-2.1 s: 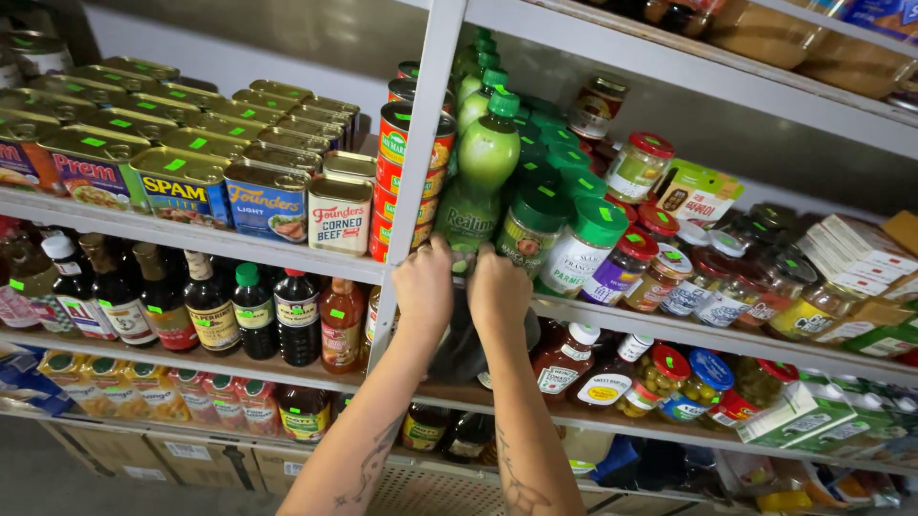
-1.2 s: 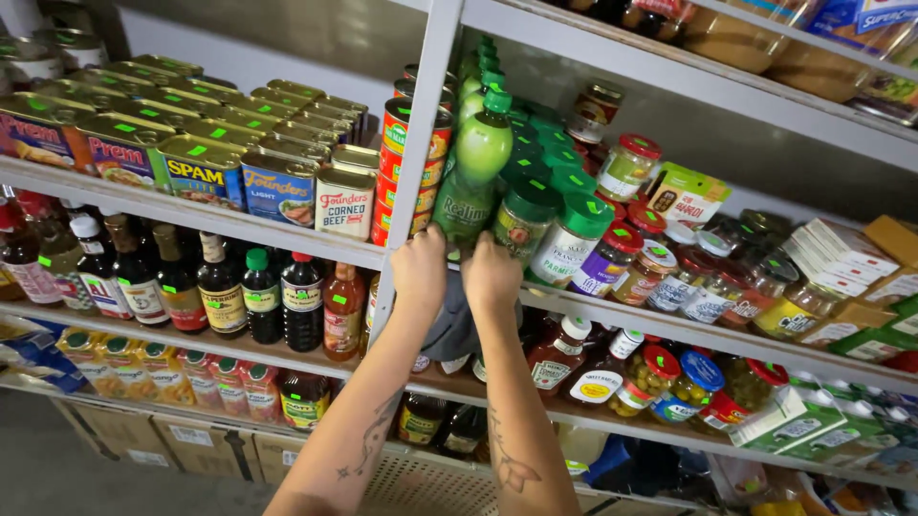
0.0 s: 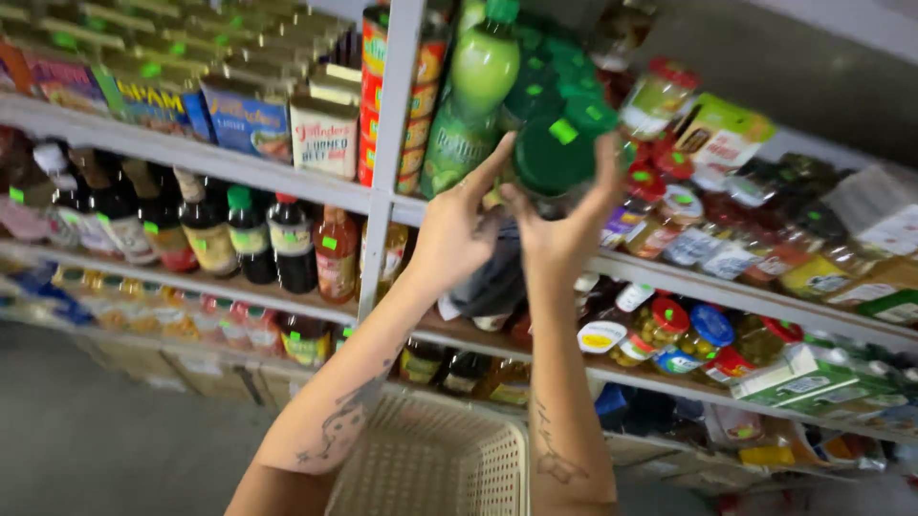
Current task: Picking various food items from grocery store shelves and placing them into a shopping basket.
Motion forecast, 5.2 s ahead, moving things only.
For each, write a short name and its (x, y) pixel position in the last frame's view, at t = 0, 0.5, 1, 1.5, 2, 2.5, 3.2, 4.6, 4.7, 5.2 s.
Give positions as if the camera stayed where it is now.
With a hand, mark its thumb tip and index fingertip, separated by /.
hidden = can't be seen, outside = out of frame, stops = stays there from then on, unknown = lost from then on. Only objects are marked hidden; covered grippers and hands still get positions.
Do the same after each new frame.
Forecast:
dark gray cloth: (488, 280) (489, 503) outside (454, 509) (496, 443) (469, 381) hidden (476, 391) stops
glass jar with dark green lid: (551, 165) (463, 406) (440, 490) (443, 477) (448, 461) stops
glass jar with dark green lid: hidden hidden hidden hidden hidden hidden (532, 122) (443, 423) (432, 460) (432, 474)
left hand: (497, 215)/(507, 136) (454, 412)/(444, 425) outside/(438, 510) (452, 502)/(439, 484) (442, 408)/(426, 402) (452, 370)/(442, 348) (487, 127)/(535, 127) (418, 421)/(436, 417) (422, 447)/(440, 464) (431, 475)/(429, 476)
right hand: (498, 186)/(608, 147) (449, 425)/(471, 377) (440, 485)/(453, 465) (458, 475)/(470, 479) (544, 404)/(553, 417) (485, 391)/(495, 359) (520, 123)/(535, 52) (441, 457)/(460, 406) (427, 478)/(437, 432) (434, 501)/(430, 478)

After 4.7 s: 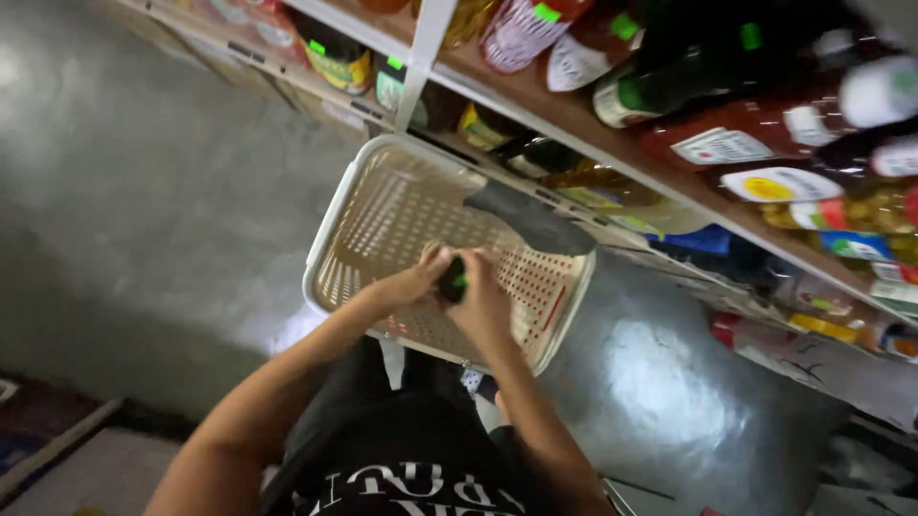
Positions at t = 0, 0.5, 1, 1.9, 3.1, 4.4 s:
glass jar with dark green lid: (449, 277) (441, 260) (438, 275) stops
left hand: (441, 256)/(454, 269) (440, 263)/(437, 260) outside outside (416, 240)/(415, 221) outside
right hand: (440, 296)/(465, 254) (436, 283)/(437, 261) outside unknown

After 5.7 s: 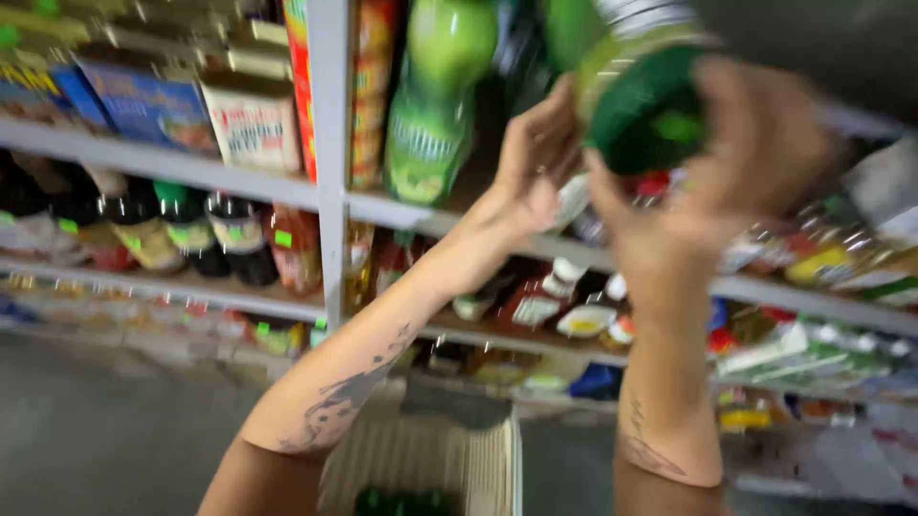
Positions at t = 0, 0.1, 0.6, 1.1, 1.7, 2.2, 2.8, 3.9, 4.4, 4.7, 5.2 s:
glass jar with dark green lid: (643, 93) (696, 183) (442, 410) (429, 425) (443, 464) stops
white parmesan shaker with green lid: (559, 164) (559, 164) (559, 164) (559, 164) (559, 164) (582, 120) (593, 402) (445, 416) (449, 419) (452, 422) (468, 438)
white parmesan shaker with green lid: hidden hidden hidden hidden hidden (586, 25) (593, 224) (415, 410) (419, 415) (423, 420) (442, 442)
white parmesan shaker with green lid: hidden hidden hidden hidden hidden hidden hidden hidden (577, 0) (552, 3) (655, 86)
left hand: (537, 192)/(556, 89) (514, 359)/(550, 175) (420, 398)/(433, 422) (441, 440)/(440, 422) (560, 83)/(568, 25) (598, 76)/outside (571, 277)/(589, 200) (407, 414)/(416, 382) (561, 77)/(556, 24) (528, 42)/(500, 12) (630, 155)/(595, 41)
right hand: (600, 168)/(721, 96) (641, 265)/(715, 228) (438, 431)/(455, 383) (433, 435)/(441, 406) (594, 127)/(664, 84) (555, 135)/(655, 67) (610, 409)/(655, 381) (445, 422)/(446, 399) (573, 100)/(583, 102) (550, 19)/outside (609, 124)/(736, 61)

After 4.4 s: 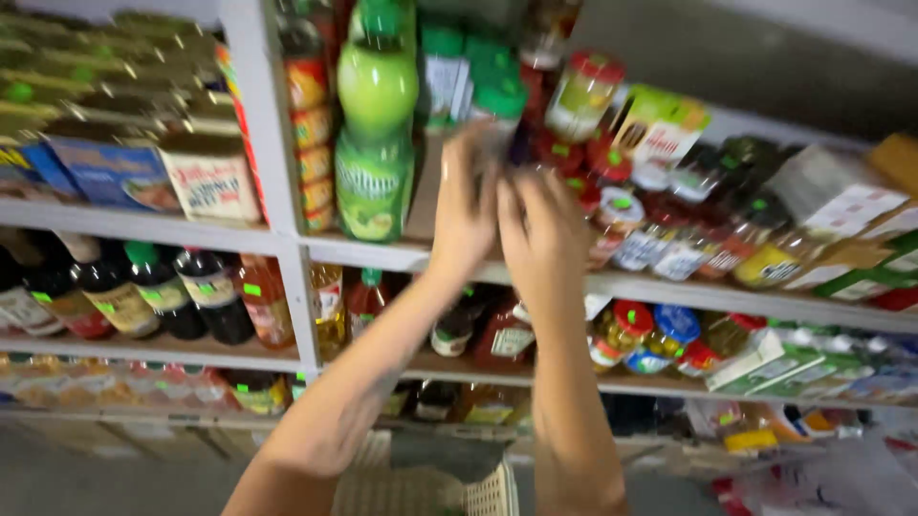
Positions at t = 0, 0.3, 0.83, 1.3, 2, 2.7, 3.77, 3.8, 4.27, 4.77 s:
white parmesan shaker with green lid: (439, 507) outside outside hidden hidden hidden hidden hidden hidden hidden
white parmesan shaker with green lid: (406, 508) outside outside stops
white parmesan shaker with green lid: (495, 122) (487, 108) (556, 207) (448, 448) (429, 506) stops
white parmesan shaker with green lid: hidden hidden hidden hidden hidden hidden (439, 109) (440, 111) (467, 93) (519, 281)
white parmesan shaker with green lid: hidden hidden hidden hidden hidden hidden hidden hidden (479, 29) (426, 277)
left hand: (492, 182)/(480, 141) (475, 135)/(447, 113) (555, 251)/(505, 165) (452, 488)/(444, 427) (451, 414)/(459, 393) (451, 14)/(452, 9) (470, 112)/(415, 92) (471, 111)/(417, 91) (501, 125)/(429, 53) (491, 322)/(485, 257)
right hand: (505, 200)/(514, 201) (486, 122)/(485, 95) (531, 229)/(626, 171) (443, 466)/(459, 421) (449, 442)/(446, 428) (456, 65)/(466, 54) (454, 90)/(464, 55) (457, 84)/(466, 50) (477, 62)/outside (452, 360)/(480, 313)

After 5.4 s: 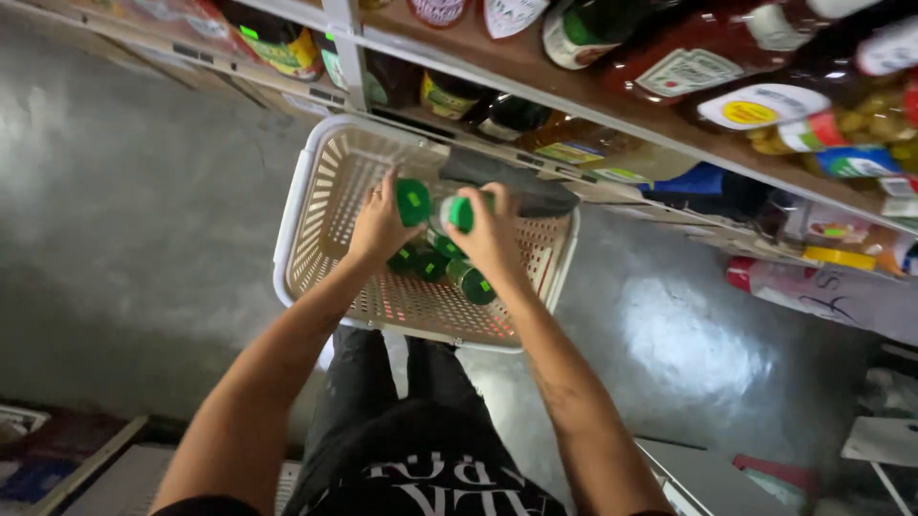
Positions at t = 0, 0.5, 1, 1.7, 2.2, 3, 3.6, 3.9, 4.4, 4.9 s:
left hand: (424, 226)/(391, 168) (418, 229)/(420, 197) (477, 213)/(492, 186) outside outside outside outside outside outside outside
right hand: (448, 226)/(462, 193) (461, 226)/(454, 197) (504, 191)/(509, 175) unknown

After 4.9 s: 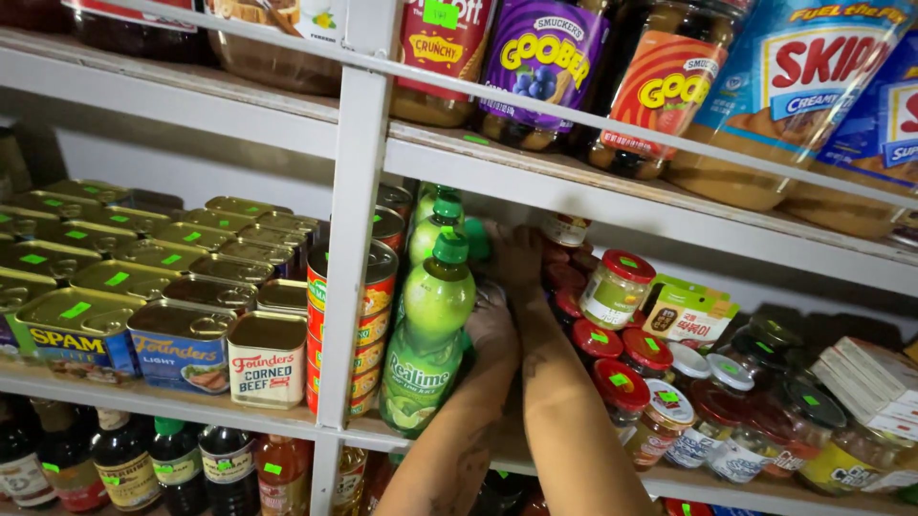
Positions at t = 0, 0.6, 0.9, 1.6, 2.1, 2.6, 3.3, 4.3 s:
dark gray cloth: hidden hidden hidden hidden outside outside outside (477, 387)
white parmesan shaker with green lid: hidden hidden (491, 261) outside outside outside outside hidden
white parmesan shaker with green lid: hidden hidden (501, 204) (687, 403) outside outside outside hidden
white parmesan shaker with green lid: hidden hidden hidden (616, 455) outside outside outside hidden
left hand: (494, 307)/(484, 283) (510, 301)/(504, 286) (538, 317)/(523, 279) outside outside outside outside (501, 443)/(475, 443)
right hand: (477, 254)/(488, 220) (479, 226)/(504, 185) (486, 230)/(523, 164) (670, 460)/(796, 417) outside outside outside (480, 385)/(490, 387)

